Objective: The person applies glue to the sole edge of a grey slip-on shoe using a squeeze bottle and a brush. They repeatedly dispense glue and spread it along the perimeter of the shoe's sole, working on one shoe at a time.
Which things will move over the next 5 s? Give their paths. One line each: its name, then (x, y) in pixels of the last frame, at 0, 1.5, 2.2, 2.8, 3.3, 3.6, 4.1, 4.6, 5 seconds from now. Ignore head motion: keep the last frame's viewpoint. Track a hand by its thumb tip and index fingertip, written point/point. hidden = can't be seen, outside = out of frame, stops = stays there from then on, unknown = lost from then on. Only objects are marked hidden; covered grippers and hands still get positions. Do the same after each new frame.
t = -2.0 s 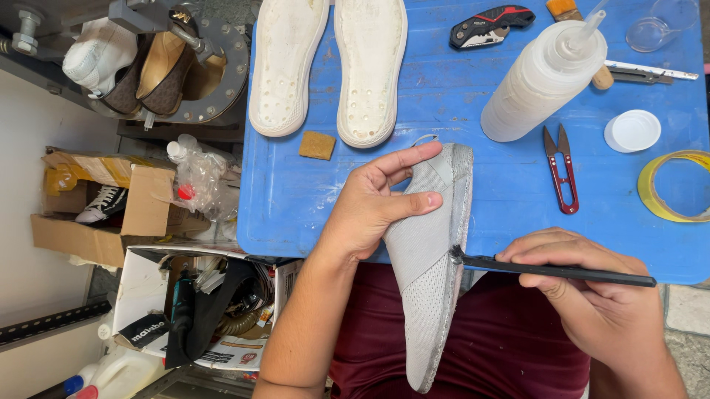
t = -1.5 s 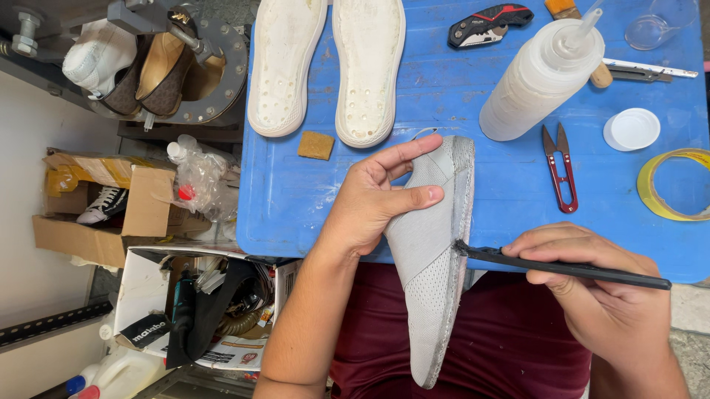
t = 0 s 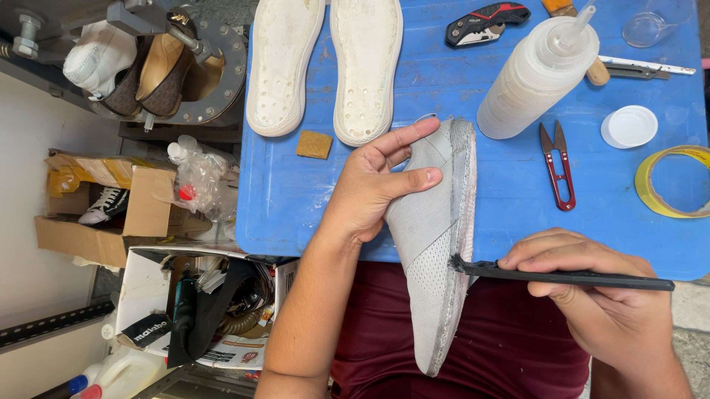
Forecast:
grey slip-on shoe: (433, 238) (427, 225) (426, 227) (421, 201) (423, 199) (389, 189) (394, 197) (433, 190) (438, 189)
black long-handled brush: (561, 276) (563, 316) (570, 283) (574, 286) (572, 265) (558, 186) (507, 171) (683, 230) (676, 230)
translucent white squeeze bottle: (535, 80) (535, 80) (535, 80) (535, 80) (535, 80) (535, 80) (544, 101) (676, 177) (671, 175)
left hand: (438, 181)/(435, 127) (425, 167)/(417, 111) (412, 164)/(403, 109) (401, 194)/(354, 102) (427, 244)/(416, 189) (373, 214)/(351, 174) (382, 220)/(346, 190) (422, 214)/(387, 181) (425, 211)/(389, 178)
right hand: (529, 283)/(526, 269) (533, 324)/(528, 297) (540, 297)/(535, 282) (507, 298)/(563, 289) (508, 276)/(565, 274) (627, 110)/(543, 149) (604, 77)/(534, 72) outside/(672, 156) outside/(671, 155)

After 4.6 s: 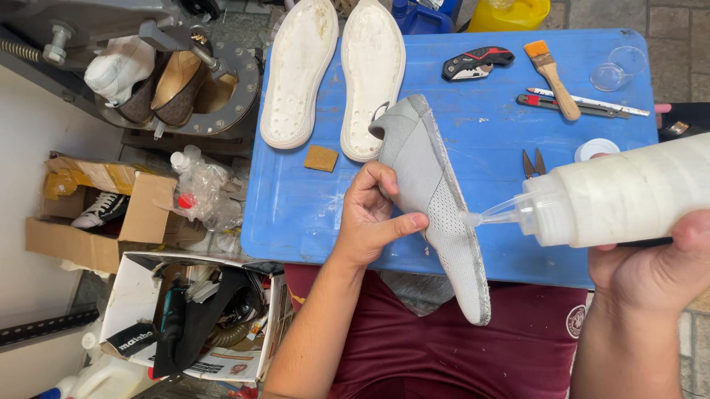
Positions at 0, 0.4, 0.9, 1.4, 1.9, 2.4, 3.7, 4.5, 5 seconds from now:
grey slip-on shoe: (433, 203) (436, 202) (433, 198) (432, 195) (432, 192) (433, 188) (426, 196) (420, 199) (427, 195)
black long-handled brush: (641, 243) (636, 243) hidden hidden hidden hidden (511, 240) (519, 204) (572, 238)
translucent white squeeze bottle: (632, 194) (629, 192) (620, 196) (628, 216) (636, 235) (643, 252) (537, 185) (531, 107) (531, 107)
left hand: (422, 224)/(391, 193) (425, 222)/(393, 191) (422, 218)/(390, 187) (421, 213)/(389, 185) (419, 208)/(387, 180) (420, 202)/(386, 175) (407, 209)/(377, 181) (407, 212)/(373, 188) (419, 215)/(384, 188)
right hand: (698, 231)/(631, 182) (681, 230)/(631, 181) (679, 235)/(620, 187) (684, 254)/(631, 188) (692, 275)/(634, 206) (696, 295)/(643, 219) (584, 166)/(530, 163) (552, 157)/(515, 173) (540, 238)/(552, 218)

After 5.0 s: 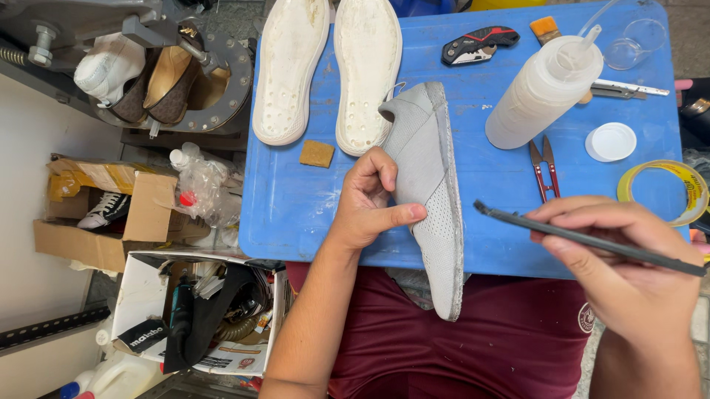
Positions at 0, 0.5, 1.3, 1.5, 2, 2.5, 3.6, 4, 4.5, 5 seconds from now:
grey slip-on shoe: (429, 194) (433, 192) (435, 190) (436, 187) (439, 184) (442, 179) (447, 170) (450, 163) (459, 166) (471, 166)
black long-handled brush: (588, 239) (570, 243) (580, 246) (584, 251) (590, 261) (591, 267) (603, 281) (613, 286) (627, 279) (642, 282)
left hand: (421, 215)/(384, 187) (425, 213)/(387, 185) (428, 209)/(390, 181) (429, 203)/(391, 176) (433, 201)/(394, 173) (437, 193)/(397, 168) (444, 174)/(404, 150) (446, 167)/(405, 144) (460, 163)/(418, 139) (477, 149)/(437, 128)
right hand: (553, 239)/(566, 217) (527, 239)/(538, 224) (544, 246)/(548, 242) (545, 252)/(550, 242) (550, 263)/(555, 252) (549, 266)/(557, 255) (557, 283)/(564, 270) (568, 290)/(575, 277) (595, 282)/(606, 266) (617, 281)/(623, 273)

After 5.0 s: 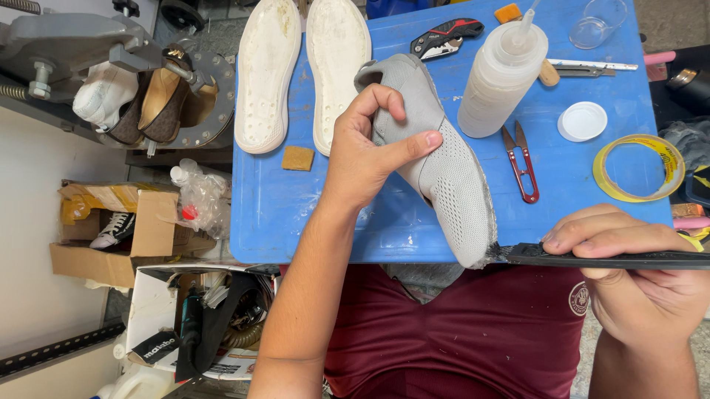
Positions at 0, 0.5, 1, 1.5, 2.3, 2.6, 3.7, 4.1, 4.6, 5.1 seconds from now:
grey slip-on shoe: (433, 157) (447, 158) (459, 162) (461, 161) (467, 167) (467, 166) (468, 171) stops
black long-handled brush: (606, 258) (630, 252) (668, 268) (669, 280) (665, 291) (664, 297) (660, 307) (662, 304) (675, 316) (650, 334)
left hand: (436, 140)/(397, 123) (446, 124)/(410, 110) (455, 120)/(420, 109) (457, 117)/(424, 104) (464, 120)/(437, 100) (465, 121)/(440, 97) (466, 124)/(446, 97) (467, 128)/(450, 101) stops
right hand: (581, 259)/(587, 251) (618, 251)/(623, 254) (645, 263)/(653, 264) (635, 266)/(645, 267) (631, 275)/(641, 274) (627, 279)/(641, 277) (627, 268)/(645, 278) (623, 273)/(639, 278) (649, 283)/(676, 300) (603, 296)/(629, 303)

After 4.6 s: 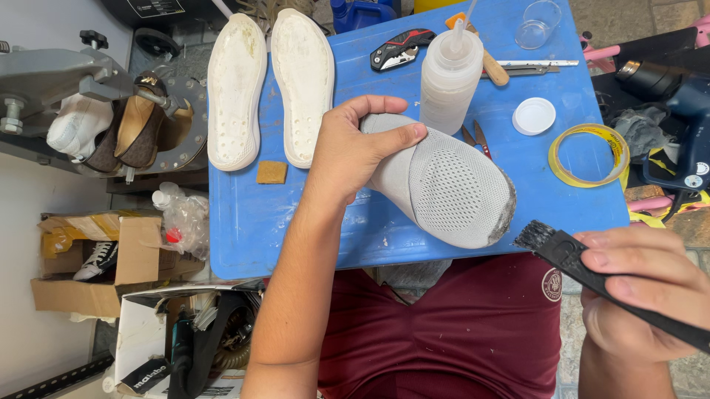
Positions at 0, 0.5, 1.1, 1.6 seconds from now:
black long-handled brush: (621, 292) (600, 311) (624, 297) (617, 288)
right hand: (596, 264)/(621, 277) (557, 280)/(579, 284) (600, 264)/(623, 281) (588, 261)/(599, 264)

